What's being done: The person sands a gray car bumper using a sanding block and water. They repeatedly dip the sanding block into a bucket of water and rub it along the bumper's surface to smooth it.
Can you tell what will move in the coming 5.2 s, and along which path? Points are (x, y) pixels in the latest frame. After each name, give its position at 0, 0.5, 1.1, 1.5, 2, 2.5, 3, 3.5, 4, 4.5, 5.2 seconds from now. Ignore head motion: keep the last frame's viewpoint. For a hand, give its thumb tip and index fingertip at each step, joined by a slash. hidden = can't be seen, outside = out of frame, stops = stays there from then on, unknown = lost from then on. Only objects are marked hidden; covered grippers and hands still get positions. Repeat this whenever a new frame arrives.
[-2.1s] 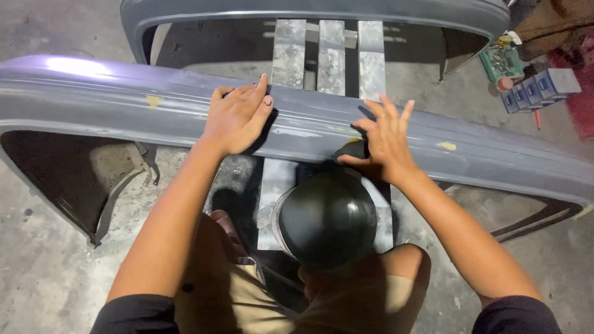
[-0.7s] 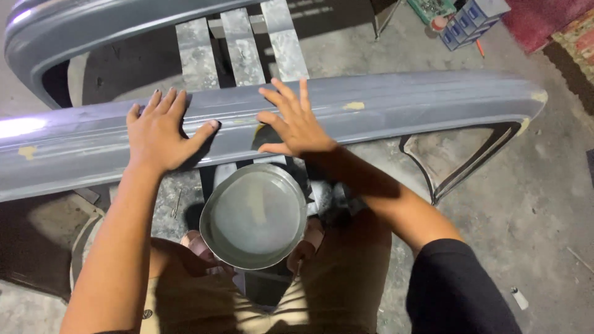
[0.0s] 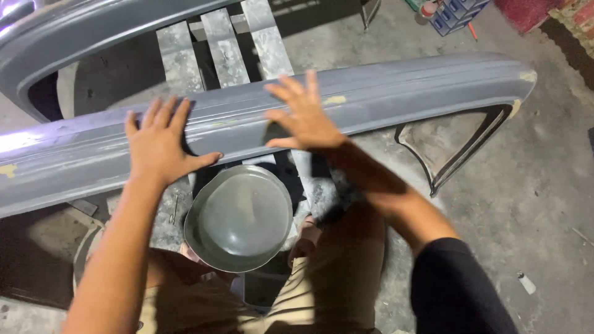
dark sanding block with yellow edge: (278, 133) (343, 121) (342, 119) (342, 128) (232, 201) (247, 195) (350, 168) (339, 144) (334, 139) (318, 145) (299, 152)
left hand: (222, 155)/(190, 99) (234, 154)/(202, 100) (233, 155)/(201, 99) (214, 166)/(205, 106) (225, 229)/(228, 192) (251, 226)/(226, 172) (292, 136)/(267, 76) (295, 140)/(271, 85) (286, 136)/(269, 88) (284, 128)/(271, 89) (284, 127)/(270, 90)
right hand: (269, 148)/(267, 115) (327, 133)/(341, 99) (328, 129)/(341, 97) (337, 125)/(349, 122) (232, 204)/(229, 194) (263, 180)/(256, 179) (345, 153)/(354, 156) (343, 128)/(353, 134) (331, 126)/(339, 132) (311, 135)/(326, 146) (311, 135)/(316, 146)

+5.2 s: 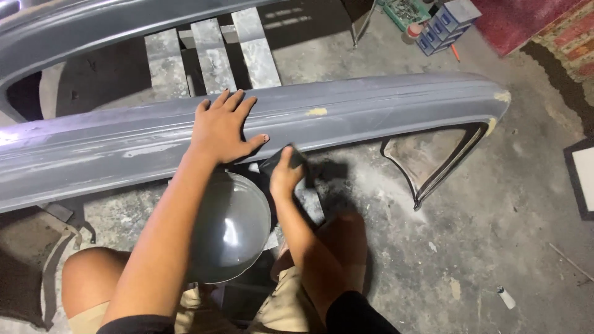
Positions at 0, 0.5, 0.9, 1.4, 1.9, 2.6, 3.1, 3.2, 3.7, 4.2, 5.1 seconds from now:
dark sanding block with yellow edge: (283, 162) (293, 162) (294, 158) (280, 167) (289, 162) (299, 161) (292, 163) (295, 160) (299, 158) (302, 160) (305, 159)
right hand: (295, 146)/(300, 157) (295, 146)/(303, 155) (290, 147)/(294, 149) (279, 151)/(280, 156) (291, 148)/(294, 153) (289, 151)/(297, 152) (284, 149)/(295, 153) (289, 147)/(301, 153) (296, 143)/(310, 154) (297, 145)/(302, 150) (302, 142)/(315, 155)

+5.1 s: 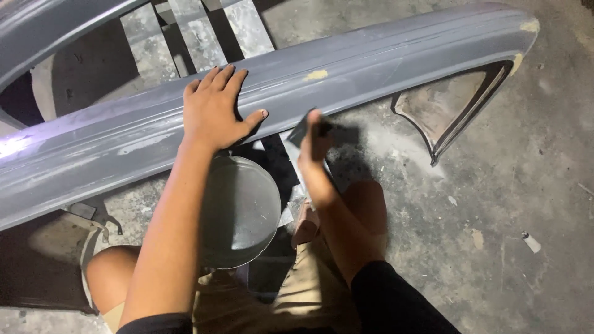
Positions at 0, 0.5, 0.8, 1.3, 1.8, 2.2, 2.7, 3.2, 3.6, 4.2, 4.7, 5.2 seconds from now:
dark sanding block with yellow edge: (309, 129) (282, 144) (305, 157) (322, 151) (315, 148) (312, 148) (310, 149) (306, 153) (287, 163) (245, 209) (223, 203) (220, 195)
left hand: (264, 112)/(245, 72) (263, 113)/(244, 70) (259, 139)/(252, 78) (290, 134)/(276, 68) (283, 139)/(271, 70) (239, 153)/(223, 80) (162, 173)/(160, 116) (210, 206)/(215, 210) (223, 204)/(224, 205) (228, 217)/(226, 212) (211, 216)/(210, 199) (201, 205)/(195, 187)
right hand: (304, 111)/(320, 123) (266, 134)/(274, 134) (297, 146)/(317, 147) (326, 138)/(321, 141) (316, 134)/(313, 136) (313, 136)/(312, 136) (311, 136)/(309, 140) (297, 138)/(306, 140) (280, 160)/(281, 155) (243, 212)/(243, 198) (213, 211)/(222, 198) (219, 208)/(218, 185)

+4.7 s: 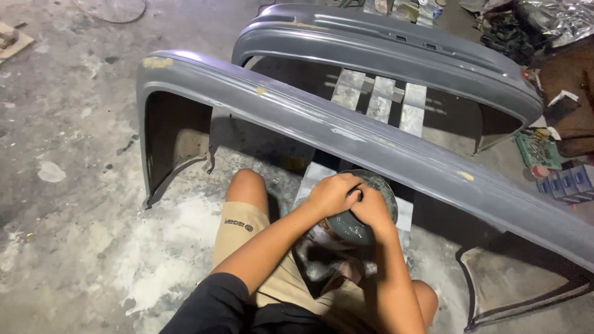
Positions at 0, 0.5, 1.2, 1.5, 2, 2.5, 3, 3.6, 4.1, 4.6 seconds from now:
dark sanding block with yellow edge: (357, 194) (361, 188) (359, 189) (352, 189) (356, 203) (357, 193) (358, 192) (359, 196) (248, 106) (190, 71)
left hand: (357, 192)/(361, 183) (339, 185)/(342, 173) (345, 178)/(348, 169) (338, 176)/(352, 171) (337, 179)/(351, 179) (332, 187)/(344, 174) (338, 182)/(349, 172) (313, 163)/(319, 150) (203, 98)/(213, 107) (158, 75)/(185, 86)
right hand: (353, 192)/(354, 191) (357, 194)/(362, 182) (348, 196)/(356, 183) (341, 197)/(347, 185) (348, 201)/(349, 194) (348, 192)/(356, 186) (349, 190)/(353, 185) (353, 193)/(360, 183) (237, 105)/(256, 104) (176, 79)/(196, 65)

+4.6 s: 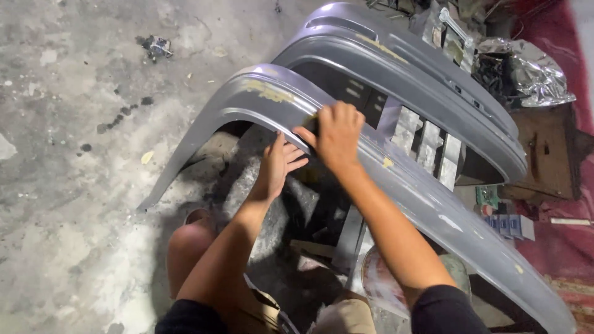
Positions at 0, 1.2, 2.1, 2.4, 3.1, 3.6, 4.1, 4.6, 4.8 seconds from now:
dark sanding block with yellow edge: (317, 127) (303, 126) (342, 154) (301, 124) (332, 143) (305, 122) (311, 133) (338, 148) (297, 120)
left hand: (281, 128)/(292, 133) (266, 123)/(292, 136) (269, 124)/(283, 139) (266, 119)/(290, 134) (267, 117)/(289, 134) (267, 120)/(293, 132) (271, 119)/(291, 134) (274, 117)/(286, 134) (271, 122)/(295, 130)
right hand: (296, 132)/(325, 121) (287, 128)/(316, 122) (321, 150)/(349, 146) (284, 127)/(315, 120) (310, 141)/(343, 133) (283, 126)/(318, 116) (292, 133)/(324, 126) (319, 146)/(349, 142) (279, 124)/(312, 115)

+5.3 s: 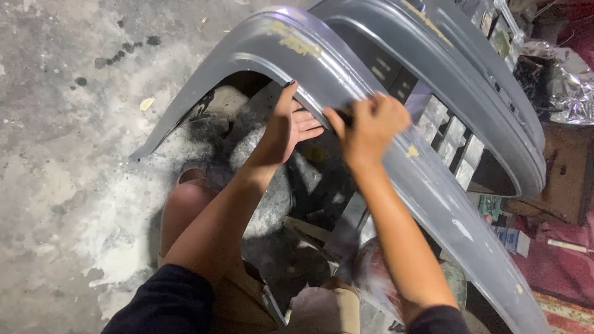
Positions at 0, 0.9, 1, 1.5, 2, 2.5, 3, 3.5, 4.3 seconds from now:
dark sanding block with yellow edge: (347, 116) (316, 83) (331, 109) (415, 262) (378, 283) (373, 286) (367, 289) (355, 284) (373, 184)
left hand: (297, 74)/(303, 100) (296, 100)/(269, 74) (298, 116)/(276, 74) (329, 116)/(314, 132) (351, 144)/(324, 132) (312, 106)/(280, 93) (345, 138)/(320, 135) (335, 128)/(314, 128) (333, 131)/(293, 108)
right hand: (324, 106)/(361, 109) (292, 77)/(329, 78) (310, 97)/(344, 99) (413, 246)/(421, 260) (380, 269)/(385, 265) (373, 264)/(369, 257) (379, 279)/(356, 260) (364, 262)/(346, 254) (352, 189)/(363, 182)

